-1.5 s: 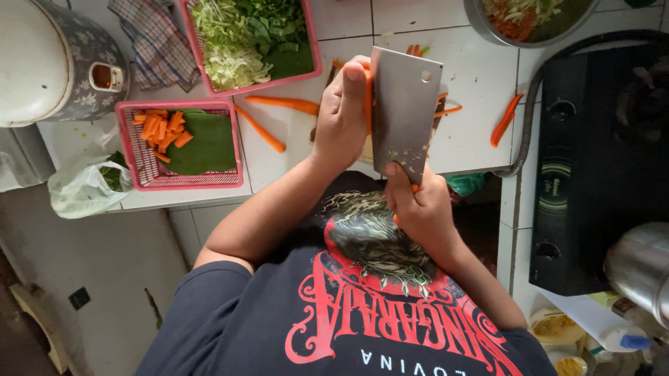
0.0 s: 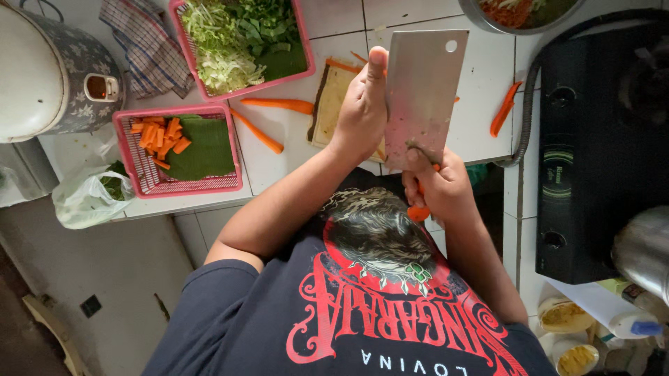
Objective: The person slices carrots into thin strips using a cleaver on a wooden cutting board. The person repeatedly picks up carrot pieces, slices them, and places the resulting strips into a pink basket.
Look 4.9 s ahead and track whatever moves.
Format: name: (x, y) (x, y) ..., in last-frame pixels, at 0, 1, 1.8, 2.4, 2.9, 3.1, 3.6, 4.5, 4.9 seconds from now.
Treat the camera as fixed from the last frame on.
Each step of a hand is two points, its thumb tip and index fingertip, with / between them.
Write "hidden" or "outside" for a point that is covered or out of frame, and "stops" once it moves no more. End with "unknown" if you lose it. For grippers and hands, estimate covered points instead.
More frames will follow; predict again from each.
steel cleaver with orange handle: (422, 99) (471, 110) (399, 127) (396, 127) (401, 123) (406, 119) (410, 121) (462, 126) (415, 129)
short thick carrot piece: hidden (377, 88) (363, 95) (365, 103) (371, 100) (376, 98) (380, 100) (364, 84) (369, 102)
left hand: (375, 57)/(406, 72) (349, 45)/(391, 70) (339, 75)/(383, 87) (345, 65)/(375, 94) (351, 60)/(384, 91) (357, 54)/(386, 94) (366, 63)/(394, 93) (335, 38)/(385, 67) (338, 57)/(395, 81)
right hand: (413, 151)/(409, 162) (429, 162)/(426, 173) (400, 177)/(403, 181) (393, 179)/(393, 176) (394, 177)/(393, 174) (398, 174)/(398, 178) (400, 177)/(397, 178) (428, 182)/(422, 206) (407, 186)/(408, 208)

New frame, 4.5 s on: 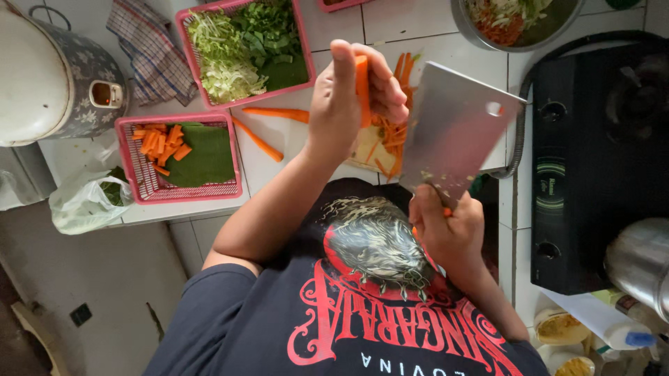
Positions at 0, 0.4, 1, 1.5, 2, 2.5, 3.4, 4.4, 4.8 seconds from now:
steel cleaver with orange handle: (456, 132) (410, 135) (413, 138) (409, 136) (415, 130) (457, 117) (468, 135) (465, 169) (422, 166)
short thick carrot piece: (363, 91) (368, 108) (370, 112) (368, 115) (379, 111) (376, 101) (412, 116) (378, 119) (382, 123)
left hand: (336, 47)/(382, 76) (339, 66)/(392, 89) (344, 69)/(395, 94) (350, 72)/(383, 110) (364, 75)/(399, 96) (358, 57)/(393, 92) (399, 86)/(429, 113) (349, 124)/(405, 120) (357, 120)/(408, 119)
right hand: (423, 185)/(418, 209) (404, 190)/(405, 211) (406, 192)/(406, 215) (400, 191)/(406, 211) (398, 185)/(399, 203) (427, 181)/(426, 204) (450, 182)/(451, 184) (433, 201)/(422, 219) (411, 205)/(411, 202)

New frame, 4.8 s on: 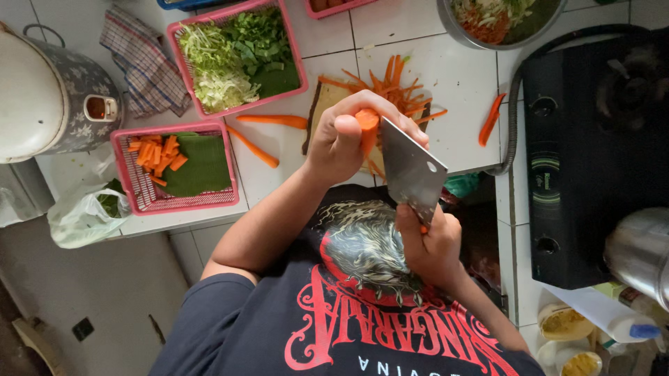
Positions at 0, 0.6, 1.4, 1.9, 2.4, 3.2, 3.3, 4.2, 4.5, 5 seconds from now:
steel cleaver with orange handle: (412, 167) (410, 161) (400, 140) (413, 136) (409, 135) (412, 143) (408, 145) (403, 135) (412, 127) (406, 124)
short thick carrot piece: (367, 128) (370, 128) (364, 113) (374, 119) (371, 121) (361, 124) (360, 124) (362, 115) (367, 94) (368, 109)
left hand: (342, 127)/(394, 123) (358, 114)/(392, 118) (335, 100)/(382, 103) (352, 92)/(396, 98) (369, 100)/(388, 95) (347, 96)/(388, 99) (348, 95)/(388, 102) (346, 104)/(386, 104) (366, 101)/(389, 98) (352, 86)/(385, 86)
right hand: (403, 207)/(404, 203) (398, 206)/(398, 217) (387, 188)/(387, 188) (399, 190)/(397, 193) (398, 194)/(393, 194) (401, 199)/(401, 216) (398, 198)/(400, 222) (386, 191)/(385, 199) (393, 181)/(396, 207) (393, 178)/(394, 197)

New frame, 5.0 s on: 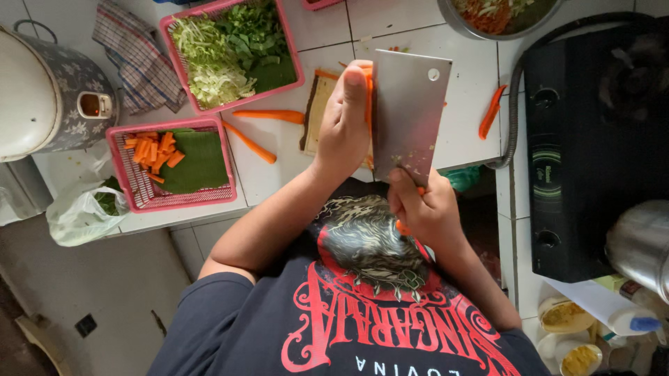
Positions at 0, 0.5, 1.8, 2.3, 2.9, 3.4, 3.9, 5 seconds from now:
steel cleaver with orange handle: (409, 115) (403, 118) (475, 121) (370, 142) (375, 126) (361, 142) (346, 132) (342, 138)
short thick carrot piece: (369, 99) (368, 100) (395, 108) (351, 121) (329, 127) stops
left hand: (352, 75)/(388, 76) (347, 72)/(392, 77) (385, 94)/(417, 102) (348, 130)/(358, 118) (330, 134)/(328, 120) (330, 131)/(332, 125) (329, 133)/(333, 128) (327, 133)/(326, 128)
right hand: (395, 171)/(396, 190) (399, 175)/(394, 180) (446, 167)/(442, 174) (381, 168)/(387, 160) (382, 155)/(388, 157) (363, 161)/(368, 162) (359, 153)/(366, 156) (356, 155)/(362, 156)

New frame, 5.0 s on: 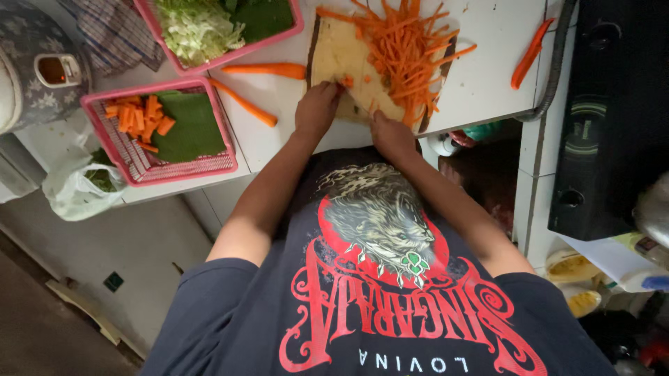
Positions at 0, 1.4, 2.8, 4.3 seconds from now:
steel cleaver with orange handle: (355, 101) (353, 105) (349, 103) (379, 90)
left hand: (337, 96)/(336, 91) (334, 103)/(334, 93) (335, 106)/(334, 102) (357, 103)/(350, 58)

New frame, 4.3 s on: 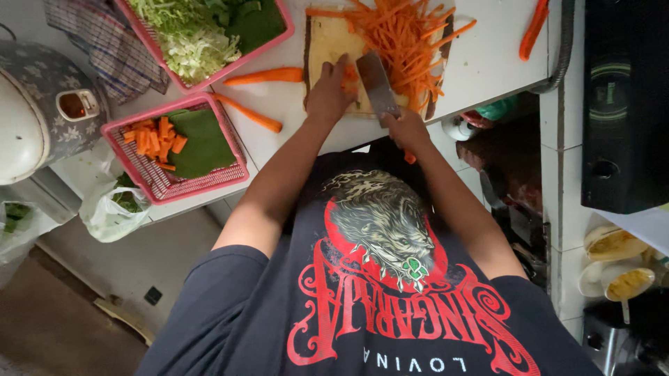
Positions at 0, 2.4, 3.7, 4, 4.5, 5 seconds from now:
steel cleaver with orange handle: (376, 84) outside (417, 131) (412, 117) (359, 140) (376, 139)
thin whole peeled carrot: (249, 114) (249, 114) (249, 114) (249, 114) (261, 133) (296, 154)
left hand: (355, 100)/(342, 56) outside (355, 126)/(360, 121) (259, 140)/(241, 142) (266, 159)/(262, 151) (307, 161)/(303, 154)
right hand: (384, 116)/(386, 120) outside (386, 162)/(393, 166) (396, 153)/(399, 153) (381, 161)/(394, 153) (399, 156)/(405, 147)

